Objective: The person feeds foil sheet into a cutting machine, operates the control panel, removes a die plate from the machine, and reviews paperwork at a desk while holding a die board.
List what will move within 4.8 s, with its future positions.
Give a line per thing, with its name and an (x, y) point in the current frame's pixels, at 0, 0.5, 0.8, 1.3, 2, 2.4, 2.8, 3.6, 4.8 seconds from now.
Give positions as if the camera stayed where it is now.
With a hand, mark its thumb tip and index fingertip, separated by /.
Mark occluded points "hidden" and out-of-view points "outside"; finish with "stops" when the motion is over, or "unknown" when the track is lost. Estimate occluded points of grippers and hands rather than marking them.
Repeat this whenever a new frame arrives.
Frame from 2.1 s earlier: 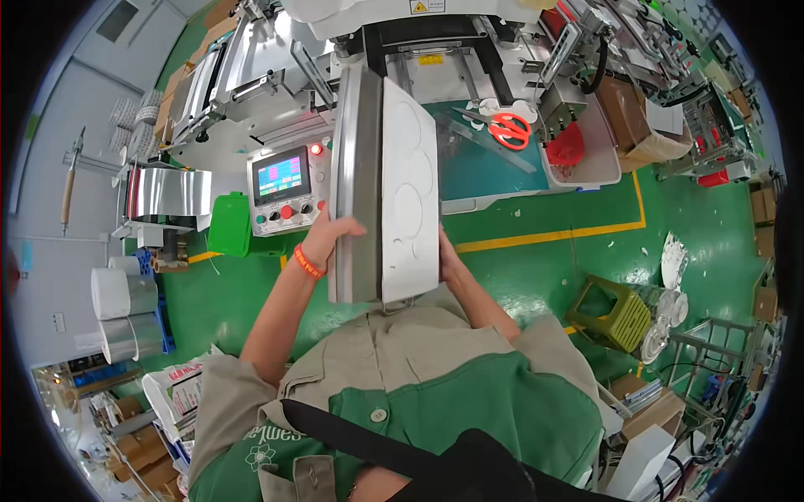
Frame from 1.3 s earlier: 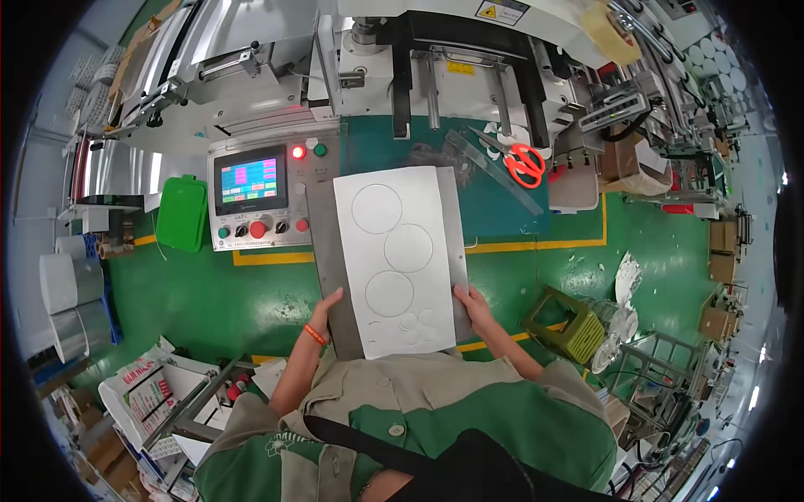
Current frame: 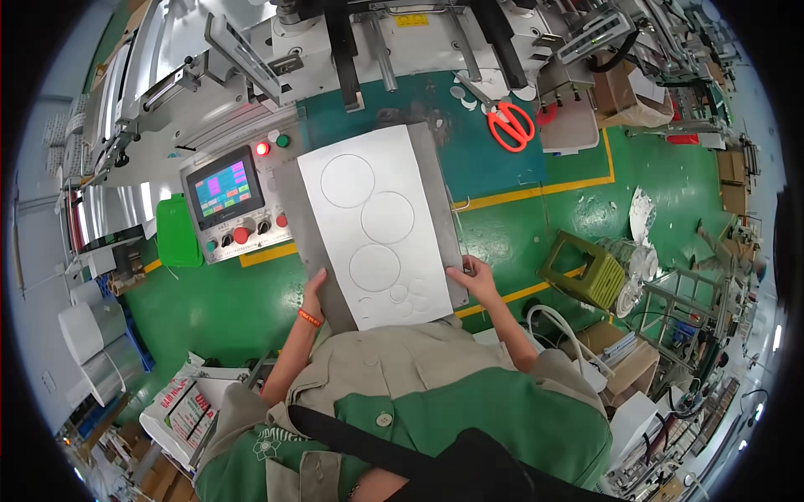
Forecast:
grey metal plate: (308, 238) (328, 217) (338, 214) (339, 213) (326, 222) stops
die board with circle cutters: (374, 226) (395, 203) (403, 195) (407, 193) (399, 178) stops
steel ruler: (457, 232) (476, 197) (482, 185) (481, 188) (303, 174) hidden hidden hidden hidden
left hand: (321, 268)/(335, 266) (336, 241)/(350, 243) (305, 243)/(306, 245) (255, 160)/(245, 141) (299, 266)/(277, 248) (310, 376)/(288, 375) (349, 441)/(340, 444) (342, 452)/(340, 454) outside
right hand: (450, 268)/(456, 267) (467, 240)/(470, 237) (473, 230)/(475, 228) (475, 229)/(478, 230) (347, 199)/(333, 163) (243, 148)/(231, 140) (203, 228)/(198, 219) (245, 465)/(244, 462) (307, 444)/(313, 456)

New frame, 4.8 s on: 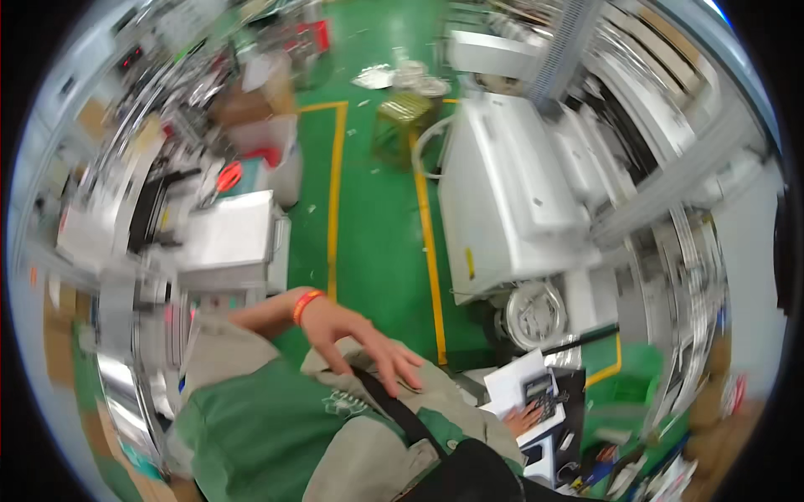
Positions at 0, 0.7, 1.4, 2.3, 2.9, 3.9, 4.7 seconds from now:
tool drawer with metal handle: (279, 251) (279, 251) (279, 251) (295, 273) (283, 213) (279, 203) (297, 244)
left hand: (355, 385)/(395, 396) (327, 404)/(364, 380) (303, 230)/(316, 231) (308, 239)/(312, 242) (308, 232)/(312, 234) (314, 229)/(308, 230) (296, 238)/(297, 233)
right hand: (517, 409)/(535, 404) (507, 352)/(514, 340) (347, 237)/(343, 232) (279, 229)/(280, 236) (303, 212)/(306, 215) (288, 192)/(286, 191) (310, 171)/(310, 176)

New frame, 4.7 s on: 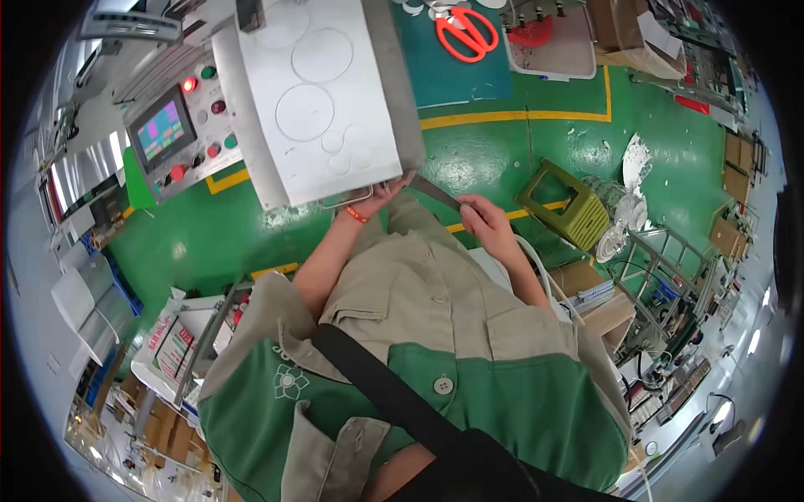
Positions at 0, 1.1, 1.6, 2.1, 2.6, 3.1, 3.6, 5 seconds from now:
die board with circle cutters: (320, 94) (320, 94) (320, 94) (320, 94) (315, 90) (304, 94) (203, 218) (208, 260)
dark flat metal blade: (437, 193) (412, 181) (411, 186) (393, 183) (395, 183) (387, 175) (440, 77) hidden
left hand: (368, 168)/(376, 167) (330, 193)/(302, 149) (328, 191)/(281, 156) (346, 192)/(345, 153) (354, 177)/(376, 152) (346, 169)/(383, 138) (200, 298)/(211, 276) (258, 315)/(253, 314)
right hand: (466, 209)/(459, 201) (425, 186)/(419, 184) (423, 193)/(417, 188) (395, 177)/(388, 185) (401, 176)/(393, 186) (402, 165)/(395, 178) (458, 96)/(456, 100) (207, 277)/(211, 263)

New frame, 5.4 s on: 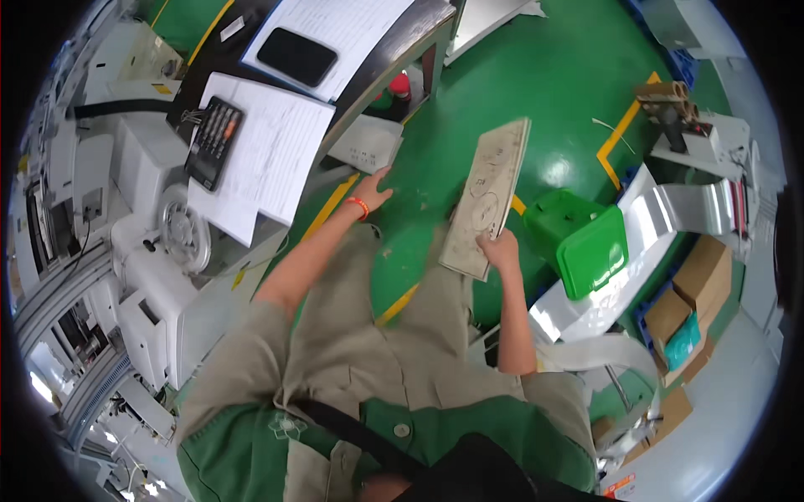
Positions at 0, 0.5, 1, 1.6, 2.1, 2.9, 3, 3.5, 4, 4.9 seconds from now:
die board with circle cutters: (486, 198) (413, 143) (403, 128) hidden hidden (395, 171) (363, 192) (274, 458) outside outside
cream sheet with blue handwriting: (367, 143) (359, 151) (379, 153) hidden hidden (426, 211) (406, 231) (317, 422) (255, 473) (224, 462)
black calculator: (214, 142) (214, 142) (214, 142) (214, 142) (214, 142) (214, 142) (214, 142) (214, 142) (211, 146) (260, 68)
left hand: (384, 193)/(385, 167) (366, 183)/(365, 161) (365, 165)/(363, 148) (370, 210)/(362, 185) (393, 268)/(392, 252) (415, 289)/(408, 272) (424, 286)/(417, 271) (214, 388)/(193, 381) (208, 462)/(241, 481) (178, 451)/(211, 477)
right hand: (480, 235)/(485, 229) (452, 160)/(448, 151) (421, 138)/(415, 127) (392, 140)/(399, 140) (388, 169)/(388, 176) (459, 222)/(461, 214) (448, 233)/(447, 221) (321, 377)/(309, 349) (255, 146)/(196, 149) (318, 190)/(273, 164)

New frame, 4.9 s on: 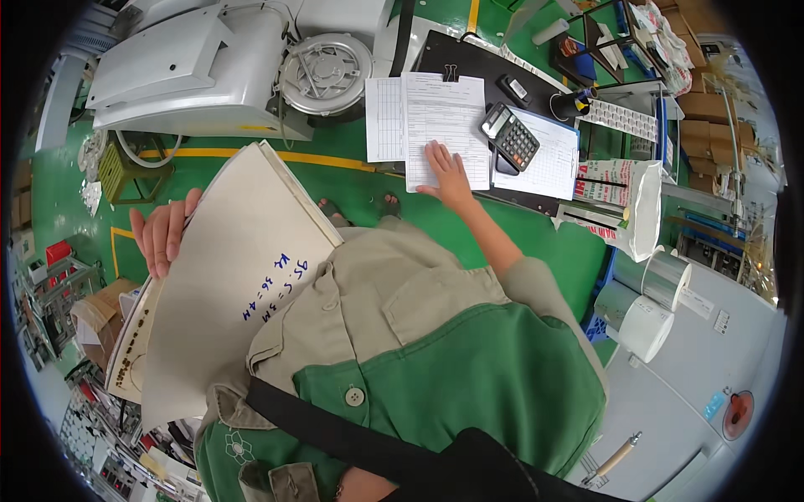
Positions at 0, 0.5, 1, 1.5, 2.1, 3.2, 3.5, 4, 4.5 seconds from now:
die board with circle cutters: (131, 351) (136, 345) (147, 360) (148, 370) (147, 362) (151, 373) stops
cream sheet with blue handwriting: (232, 282) (253, 271) (257, 281) (252, 288) (254, 284) (257, 286) (254, 288) stops
left hand: (138, 205)/(156, 278) (157, 188)/(172, 266) (156, 204)/(173, 280) (150, 219)/(172, 291) (154, 206)/(174, 282) (145, 234)/(181, 303) (139, 240)/(176, 309) stops
right hand: (421, 185)/(429, 146) (467, 140)/(459, 145) (482, 144)/(490, 130) (457, 175)/(449, 167) (443, 180)/(445, 177) (520, 127)/(519, 125) (526, 109)/(528, 106) (522, 111)/(524, 106) (478, 154)/(468, 145)

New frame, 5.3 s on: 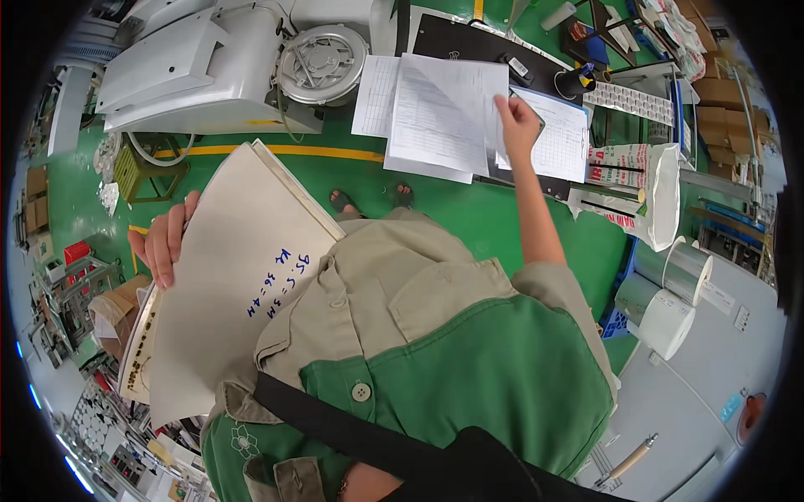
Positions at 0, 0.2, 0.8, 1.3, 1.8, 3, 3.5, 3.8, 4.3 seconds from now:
die board with circle cutters: (138, 351) (140, 352) (142, 351) (140, 350) (137, 351) (139, 356) (136, 352) (138, 354) (144, 367)
black calculator: (533, 122) (533, 122) (533, 122) (533, 122) (533, 122) (533, 122) (533, 122) (533, 122) (508, 114)
binder-clipped paperwork: (440, 118) (430, 114) (425, 115) (425, 112) (437, 103) (444, 103) (446, 106) (454, 105) (445, 105)
right hand: (496, 98)/(499, 108) (510, 66)/(515, 68) (503, 58)/(508, 54) (422, 153)/(419, 144) (448, 155)/(455, 153) (444, 164)/(442, 154) (481, 134)/(478, 138) (513, 121)/(505, 119) (504, 124)/(523, 101)

